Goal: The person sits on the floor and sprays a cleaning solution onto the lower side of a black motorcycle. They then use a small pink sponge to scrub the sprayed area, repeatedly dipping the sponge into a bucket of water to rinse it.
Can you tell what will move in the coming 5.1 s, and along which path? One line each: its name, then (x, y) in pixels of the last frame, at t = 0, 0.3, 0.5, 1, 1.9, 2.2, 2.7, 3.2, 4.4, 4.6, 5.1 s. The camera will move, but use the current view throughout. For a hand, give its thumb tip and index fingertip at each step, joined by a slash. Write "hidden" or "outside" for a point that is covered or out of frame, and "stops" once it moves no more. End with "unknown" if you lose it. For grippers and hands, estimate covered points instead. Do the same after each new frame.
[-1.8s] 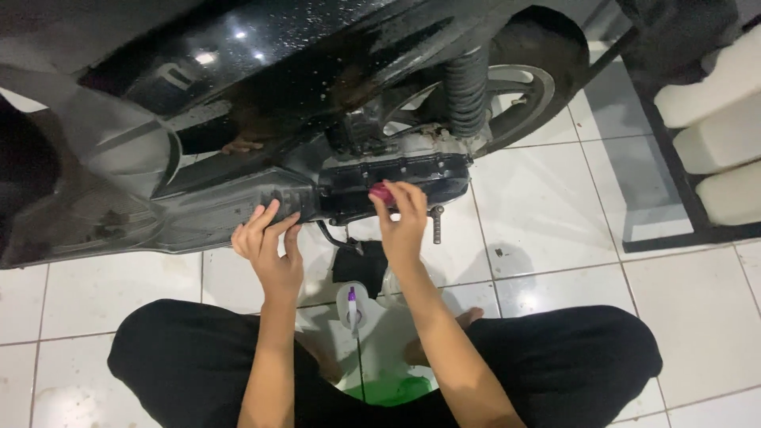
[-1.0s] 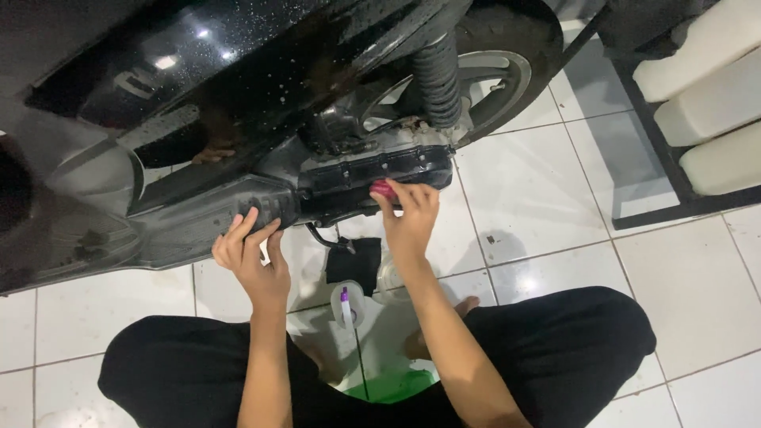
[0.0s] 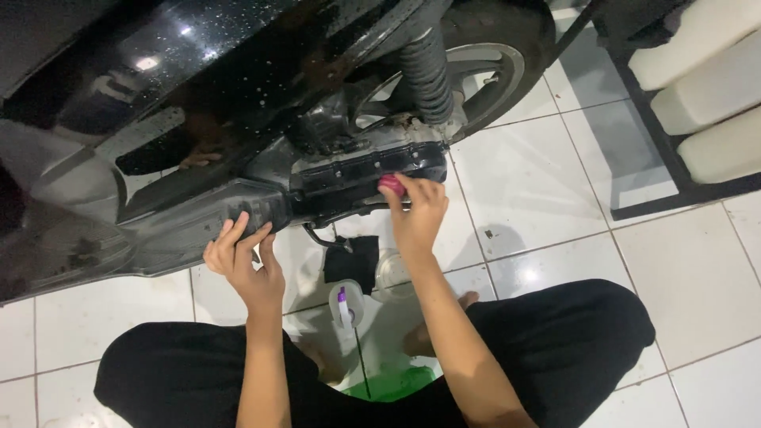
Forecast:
small pink sponge: (391, 184) (385, 185) (383, 186) (390, 185) (397, 182) (403, 184) (416, 180) (424, 179) (434, 181) stops
right hand: (379, 190)/(394, 177) (371, 190)/(386, 178) (369, 195)/(384, 180) (377, 191)/(394, 179) (383, 188)/(402, 182) (387, 185)/(406, 183) (404, 177)/(420, 182) (411, 175)/(425, 183) (420, 175)/(432, 180) (422, 177)/(434, 181) (421, 181)/(434, 185)

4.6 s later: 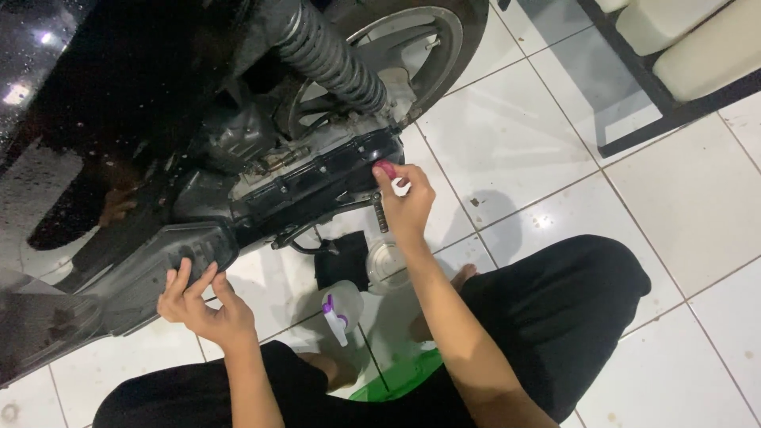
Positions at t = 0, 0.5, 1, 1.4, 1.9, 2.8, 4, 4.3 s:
small pink sponge: (385, 170) (387, 174) (388, 177) (386, 176) (377, 181) (377, 181) (320, 210) (322, 212)
right hand: (371, 170)/(385, 171) (373, 174)/(386, 175) (373, 176)/(388, 177) (373, 181)/(390, 173) (379, 186)/(379, 172) (378, 186)/(377, 173) (322, 208)/(315, 200) (327, 211)/(317, 207)

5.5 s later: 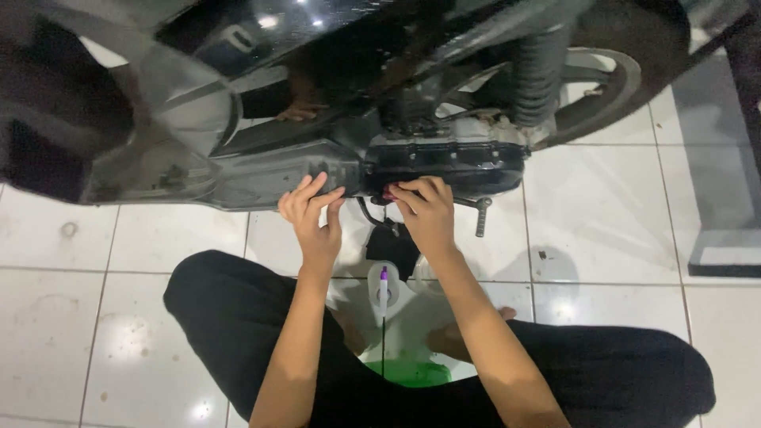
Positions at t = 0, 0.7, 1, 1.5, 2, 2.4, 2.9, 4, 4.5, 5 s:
small pink sponge: (391, 191) (383, 193) (378, 192) (389, 191) (422, 184) (445, 182) (428, 185) (444, 185) (468, 180) (485, 180)
right hand: (397, 194)/(391, 187) (394, 197)/(386, 193) (378, 196)/(371, 196) (395, 192)/(394, 187) (419, 189)/(430, 178) (439, 185)/(452, 178) (424, 188)/(435, 179) (438, 187)/(450, 180) (462, 182)/(475, 180) (474, 181)/(488, 181)

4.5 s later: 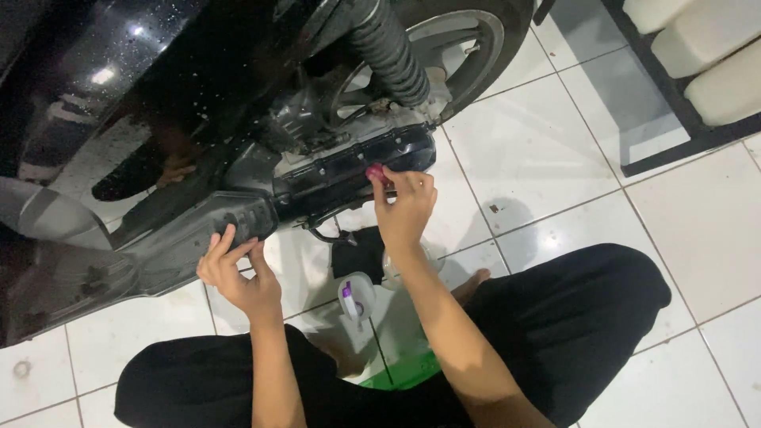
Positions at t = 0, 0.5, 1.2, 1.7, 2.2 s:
small pink sponge: (377, 174) (393, 167) (409, 165) (425, 164) (428, 172)
right hand: (373, 177)/(383, 172) (384, 172)/(396, 168) (399, 167)/(412, 166) (420, 161)/(429, 163) (424, 169)/(432, 173)

